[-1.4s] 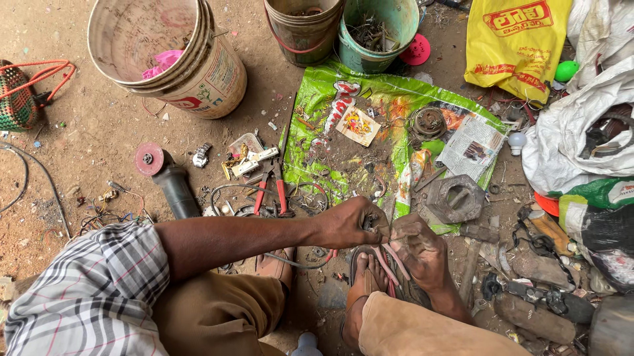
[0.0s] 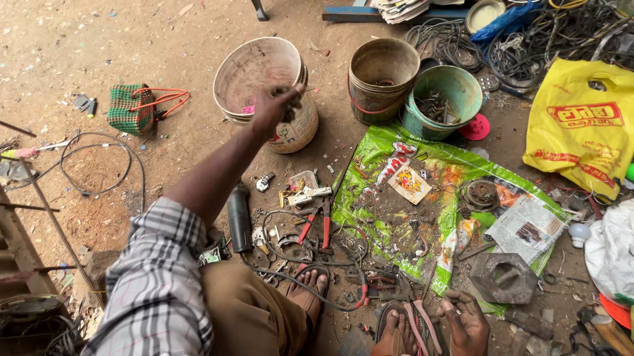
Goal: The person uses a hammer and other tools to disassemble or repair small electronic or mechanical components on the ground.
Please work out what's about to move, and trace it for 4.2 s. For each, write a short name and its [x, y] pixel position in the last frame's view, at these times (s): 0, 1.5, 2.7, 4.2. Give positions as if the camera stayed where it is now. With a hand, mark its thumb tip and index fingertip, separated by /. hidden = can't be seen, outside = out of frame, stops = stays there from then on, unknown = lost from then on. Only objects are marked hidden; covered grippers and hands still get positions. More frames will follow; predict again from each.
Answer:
hexagonal iron weight: [503, 278] [503, 278] [503, 278] [518, 273]
left hand: [300, 89]/[298, 96] [296, 206]/[292, 221] [293, 206]/[291, 221] [292, 210]/[289, 226]
right hand: [445, 302]/[448, 292] [470, 285]/[467, 275] [475, 281]/[472, 275] [495, 291]/[512, 273]

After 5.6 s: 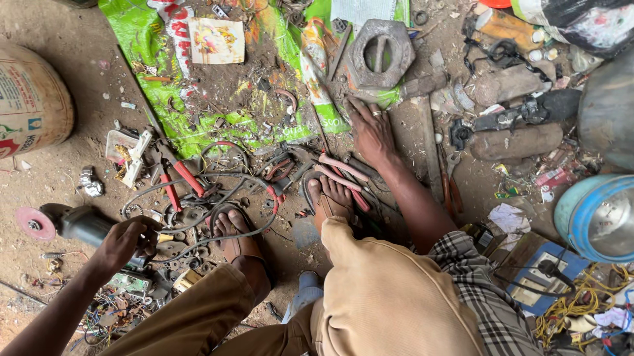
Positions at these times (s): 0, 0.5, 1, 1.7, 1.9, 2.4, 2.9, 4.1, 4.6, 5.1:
right hand: [359, 127]/[350, 102] [355, 109]/[347, 98] [365, 112]/[358, 110] [382, 109]/[381, 97] [389, 111]/[389, 100] [369, 124]/[369, 116] [364, 131]/[364, 121] outside [340, 97]/[331, 90] [345, 116]/[338, 102]

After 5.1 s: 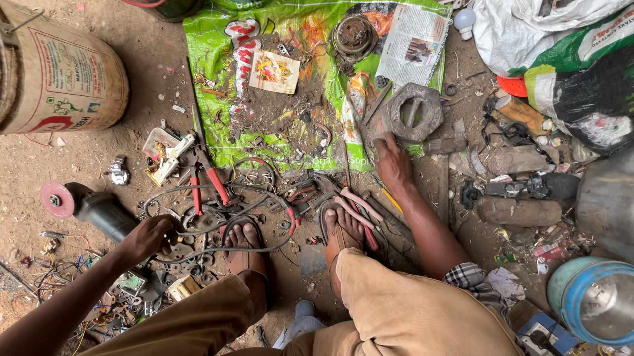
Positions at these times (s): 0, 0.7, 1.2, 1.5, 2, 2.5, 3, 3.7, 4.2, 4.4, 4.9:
right hand: [381, 159]/[378, 145] [405, 162]/[404, 156] [404, 189]/[406, 182] [390, 188]/[395, 171] [382, 180]/[376, 158] [405, 178]/[403, 160] [400, 160]/[398, 149] [421, 163]/[424, 152] [399, 157]/[395, 150] [381, 150]/[383, 144] [379, 155]/[382, 145]

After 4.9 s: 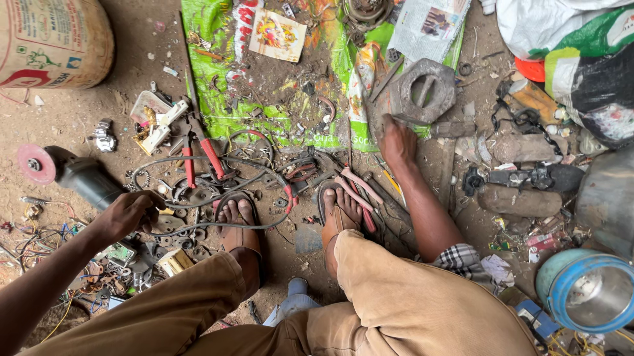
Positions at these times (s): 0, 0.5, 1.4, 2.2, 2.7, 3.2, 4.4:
hexagonal iron weight: [424, 91] [424, 91] [424, 91] [424, 91] [424, 91] [424, 91] [404, 103]
left hand: [148, 194]/[163, 208] [148, 194]/[161, 209] [147, 197]/[160, 213] [157, 201]/[168, 214] [197, 185]/[210, 201] [178, 195]/[187, 209] [140, 196]/[150, 213]
right hand: [381, 129]/[384, 118] [388, 128]/[379, 118] [384, 127]/[386, 118] [372, 126]/[379, 110] outside/[16, 28] [325, 122]/[323, 112] [382, 134]/[400, 116]

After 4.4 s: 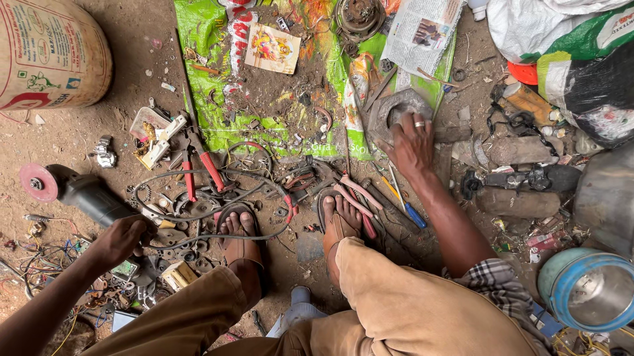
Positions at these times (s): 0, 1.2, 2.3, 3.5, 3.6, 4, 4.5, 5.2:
wooden-handled hammer: [445, 160] [445, 160] [445, 160] [511, 137] [385, 138] [414, 138] [527, 138] [410, 170]
left hand: [142, 219]/[152, 236] [147, 218]/[156, 232] [145, 220]/[155, 235] [142, 212]/[155, 225] [147, 208]/[154, 225] [154, 211]/[164, 224] [154, 207]/[162, 223] [154, 205]/[167, 218]
right hand: [380, 147]/[396, 129] [395, 124]/[396, 116] [393, 112]/[392, 105] [430, 167]/[426, 165] [389, 162]/[399, 164] [417, 169]/[415, 176] [492, 189]/[475, 185] [417, 193]/[412, 207]

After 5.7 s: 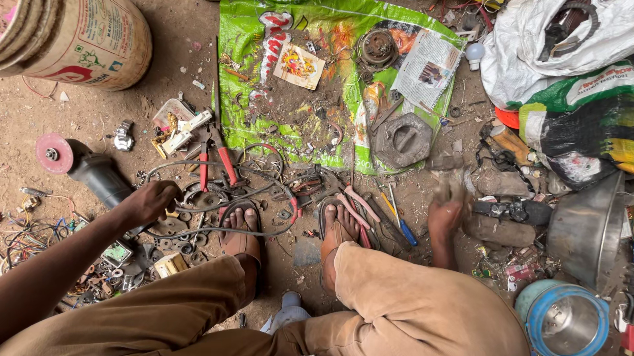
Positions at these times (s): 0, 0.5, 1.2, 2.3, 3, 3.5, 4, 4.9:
wooden-handled hammer: [445, 183] [445, 168] [445, 168] [445, 168] [445, 168] [455, 180] [468, 165] [464, 175]
folded newspaper piece: [427, 69] [427, 69] [427, 69] [427, 69] [497, 123] [493, 144] stops
small round metal part: [402, 139] [391, 136] [405, 161] [400, 139] [396, 136] [396, 136] [396, 136] hidden
left hand: [175, 184]/[182, 199] [169, 187]/[172, 206] [169, 189]/[174, 205] [168, 191]/[172, 210] [168, 195]/[173, 211] [170, 192]/[171, 211] [170, 191]/[174, 207] [174, 190]/[181, 207]
right hand: [436, 191]/[446, 184] [386, 139]/[386, 128] [399, 172]/[403, 154] [396, 136]/[401, 122] [483, 152]/[496, 147] [441, 211]/[458, 209] [444, 197]/[440, 205] [445, 200]/[443, 204]

